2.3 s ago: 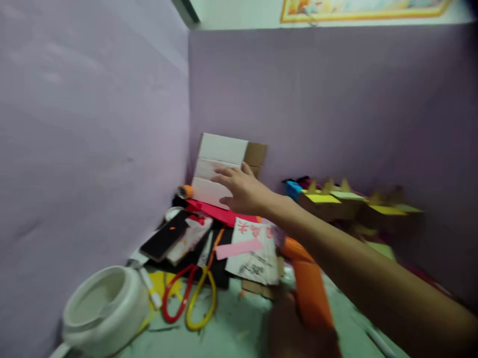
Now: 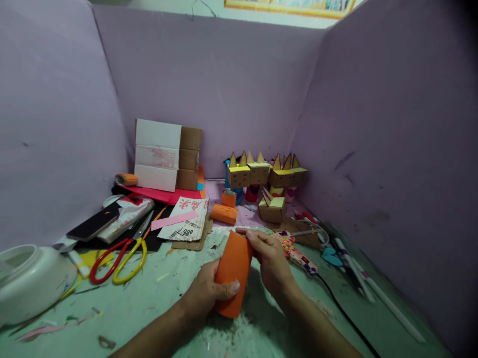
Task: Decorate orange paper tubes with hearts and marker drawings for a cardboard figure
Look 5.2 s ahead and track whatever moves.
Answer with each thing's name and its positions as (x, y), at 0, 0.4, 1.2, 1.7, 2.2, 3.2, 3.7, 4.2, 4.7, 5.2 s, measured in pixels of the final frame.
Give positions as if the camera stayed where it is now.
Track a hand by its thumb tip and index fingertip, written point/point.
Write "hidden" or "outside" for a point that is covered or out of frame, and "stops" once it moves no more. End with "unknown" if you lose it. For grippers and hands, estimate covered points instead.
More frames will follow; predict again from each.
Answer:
long orange paper tube: (234, 273) (233, 273) (210, 252) (209, 240) (201, 247) stops
white marker with blue band: hidden hidden (283, 287) (284, 260) outside (155, 169) (168, 176) (185, 185) (206, 208) (237, 250)
white marker cap: hidden hidden (263, 257) (274, 230) (251, 347) hidden hidden (159, 198) (178, 225) (214, 264)
left hand: (246, 287)/(243, 276) (237, 275)/(238, 272) (222, 254)/(216, 249) (218, 254)/(205, 235) (248, 345)/(263, 357) (137, 190)/(143, 205) (153, 189)/(151, 206) (170, 197)/(164, 214) (187, 222)/(183, 239) (211, 264)/(211, 273)
right hand: (243, 233)/(239, 238) (251, 232)/(242, 232) (277, 248)/(283, 259) (279, 250)/(279, 256) outside (166, 285)/(156, 286) (71, 317)/(57, 308) (74, 357)/(75, 345) (174, 275)/(169, 264) (231, 227)/(219, 253)

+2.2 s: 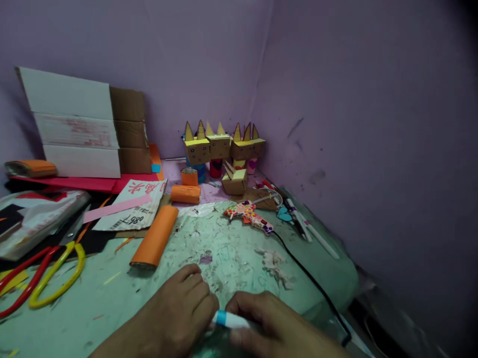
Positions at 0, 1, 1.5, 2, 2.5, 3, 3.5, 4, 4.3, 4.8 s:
long orange paper tube: (155, 238) (155, 238) (155, 238) (155, 238) (155, 238) (155, 238) (155, 238) (157, 238) (166, 231) (200, 249)
white marker with blue band: (238, 322) (29, 139) (49, 146) (93, 161) (147, 191) (193, 230) (238, 202) (216, 220) (212, 216) (223, 214)
white marker cap: (214, 317) hidden hidden (63, 186) (113, 219) (171, 251) (130, 255) (126, 250) (124, 248) (121, 245)
left hand: (210, 317)/(226, 321) (7, 179)/(31, 200) (39, 173)/(42, 200) (80, 183)/(75, 208) (124, 212)/(122, 233) (165, 253)/(168, 260) (125, 251)/(128, 265) (152, 238)/(142, 229) (170, 240)/(164, 224) (216, 254)/(215, 241)
right hand: (234, 327)/(232, 325) (109, 291)/(95, 296) outside outside (119, 276)/(112, 265) (183, 208)/(175, 239) (214, 192)/(219, 214) (199, 210)/(198, 208) (194, 220)/(203, 205) (197, 235)/(203, 208)

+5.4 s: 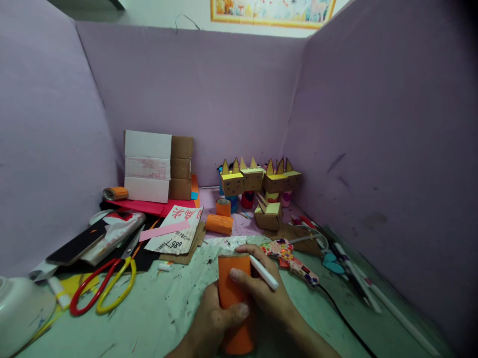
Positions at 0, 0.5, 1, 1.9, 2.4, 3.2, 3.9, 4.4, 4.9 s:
long orange paper tube: (236, 302) (231, 290) (233, 300) (235, 303) (236, 305) (218, 255) (198, 252) (235, 298) (235, 300)
white marker with blue band: (261, 270) (264, 254) (263, 257) (266, 258) (270, 258) (269, 264) (275, 271) (264, 263) (265, 267)
left hand: (253, 308)/(252, 283) (239, 282)/(236, 279) (249, 296)/(243, 288) (248, 296)/(244, 290) (252, 300)/(246, 289) (218, 267)/(216, 254) (202, 254)/(202, 253) (243, 310)/(251, 290) (254, 317)/(255, 282)
right hand: (231, 275)/(236, 255) (241, 254)/(247, 239) (236, 266)/(249, 245) (239, 264)/(258, 252) (241, 258)/(261, 254) (244, 254)/(262, 259) (245, 255)/(264, 264) (236, 272)/(249, 264) (237, 271)/(255, 266)

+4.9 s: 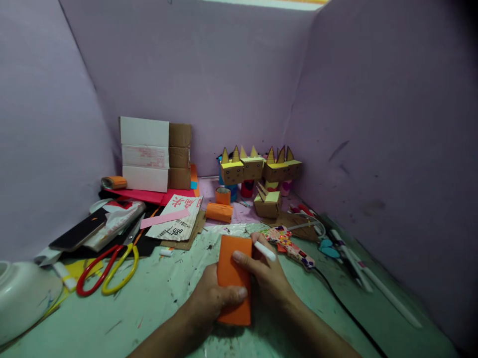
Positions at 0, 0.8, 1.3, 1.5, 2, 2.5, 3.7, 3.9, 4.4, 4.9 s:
long orange paper tube: (235, 280) (229, 274) (237, 276) (224, 260) (212, 253) (217, 256) (232, 271) (231, 272) (202, 273) (231, 280)
white marker with blue band: (264, 250) (283, 246) (264, 244) (257, 239) (244, 281) (240, 285) (279, 248) (280, 248) (290, 240) (295, 247)
left hand: (252, 294)/(253, 264) (245, 274)/(240, 268) (254, 294)/(252, 270) (237, 266)/(237, 258) (222, 251)/(226, 249) (230, 260)/(229, 255) (247, 281)/(247, 262) (246, 281)/(245, 262) (195, 267)/(211, 280) (229, 288)/(240, 279)
right hand: (236, 254)/(253, 249) (265, 228)/(260, 228) (236, 247)/(242, 234) (244, 233)/(246, 230) (216, 293)/(226, 270) (216, 292)/(221, 278) (256, 236)/(254, 245) (257, 235)/(256, 245) (272, 224)/(265, 233) (275, 232)/(268, 243)

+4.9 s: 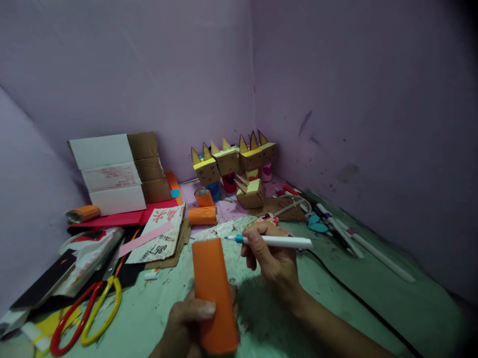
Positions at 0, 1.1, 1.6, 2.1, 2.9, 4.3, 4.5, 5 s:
white marker with blue band: (272, 241) (266, 248) (263, 249) (262, 246) (269, 244) (257, 245) (258, 247) (255, 243)
left hand: (211, 305)/(225, 289) (233, 306)/(236, 280) (233, 307)/(234, 281) (232, 308)/(233, 283) (228, 303)/(230, 282) (228, 300)/(227, 278) (229, 303)/(230, 278) (217, 308)/(230, 285)
right hand: (248, 230)/(245, 242) (240, 241)/(240, 251) (236, 243)/(237, 252) (237, 240)/(242, 259) (243, 236)/(246, 256) (234, 242)/(243, 263) (233, 244)/(239, 261) unknown

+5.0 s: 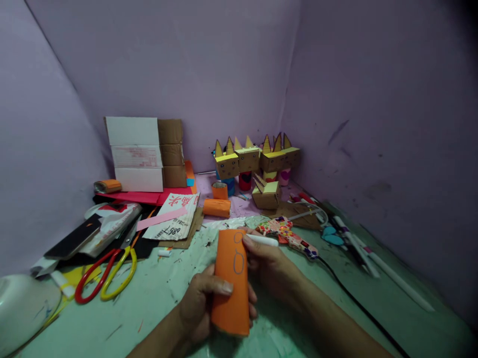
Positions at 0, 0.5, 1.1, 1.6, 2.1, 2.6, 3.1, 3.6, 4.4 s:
long orange paper tube: (231, 281) (240, 260) (229, 253) (228, 252) (228, 252) (229, 252) (230, 251) (238, 255) (246, 286)
white marker with blue band: (274, 239) (272, 235) (276, 249) (268, 256) (263, 260) (268, 252) (270, 252) (271, 233) (264, 232)
left hand: (232, 290)/(244, 273) (259, 297)/(251, 269) (246, 279)/(240, 262) (249, 278)/(240, 262) (249, 282)/(242, 260) (251, 281)/(241, 261) (251, 280)/(240, 260) (244, 282)/(234, 254) (253, 294)/(255, 273)

